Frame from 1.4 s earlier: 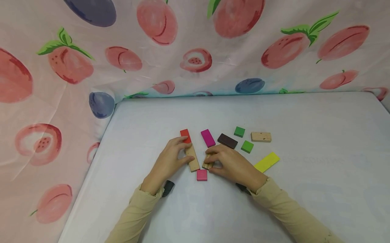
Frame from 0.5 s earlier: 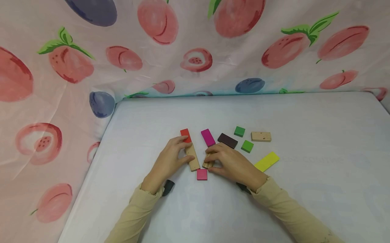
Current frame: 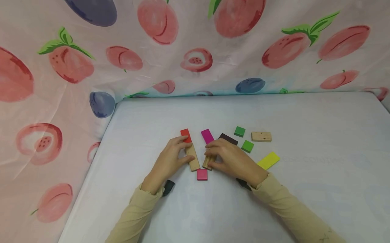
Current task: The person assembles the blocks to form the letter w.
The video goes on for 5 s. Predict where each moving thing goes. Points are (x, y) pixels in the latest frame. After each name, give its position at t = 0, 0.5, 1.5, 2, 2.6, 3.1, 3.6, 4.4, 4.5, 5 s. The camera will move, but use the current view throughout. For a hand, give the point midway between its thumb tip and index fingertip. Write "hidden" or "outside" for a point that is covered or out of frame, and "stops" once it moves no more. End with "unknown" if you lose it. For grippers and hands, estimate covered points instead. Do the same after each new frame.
right hand: (209, 161) (210, 150) (209, 140) stops

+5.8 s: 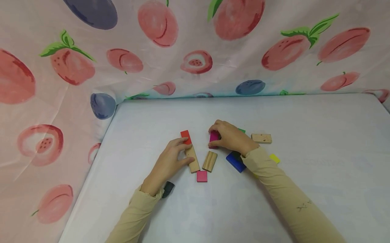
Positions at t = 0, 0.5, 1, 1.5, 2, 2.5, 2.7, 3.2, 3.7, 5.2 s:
right hand: (210, 139) (211, 140) (212, 142) (212, 143) (212, 144) (212, 145) (212, 145) (211, 145) (212, 142) (233, 133)

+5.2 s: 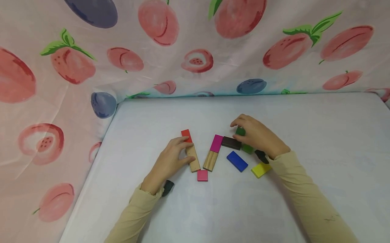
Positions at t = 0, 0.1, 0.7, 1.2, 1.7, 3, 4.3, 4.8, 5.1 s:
dark green square block: (241, 132) (241, 132) (241, 132) (241, 132) (240, 132) (233, 131) (223, 132) stops
left hand: (196, 152) (196, 152) (206, 151) (216, 153) (218, 157) stops
right hand: (234, 133) (235, 133) (238, 133) (240, 133) (239, 133) (233, 132) (222, 133) stops

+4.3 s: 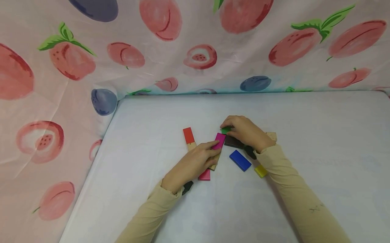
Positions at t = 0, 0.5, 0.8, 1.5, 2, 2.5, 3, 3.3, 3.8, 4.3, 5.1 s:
right hand: (225, 131) (226, 131) (226, 131) (229, 134) (232, 139) (233, 140) (234, 141) (235, 141) (233, 142) (235, 141) (236, 139)

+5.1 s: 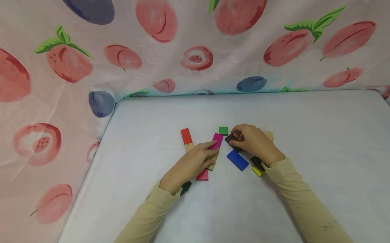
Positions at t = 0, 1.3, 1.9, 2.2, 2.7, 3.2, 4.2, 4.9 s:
right hand: (233, 139) (231, 138) (231, 137) (231, 137) (230, 137) (233, 137) (236, 152) (235, 158)

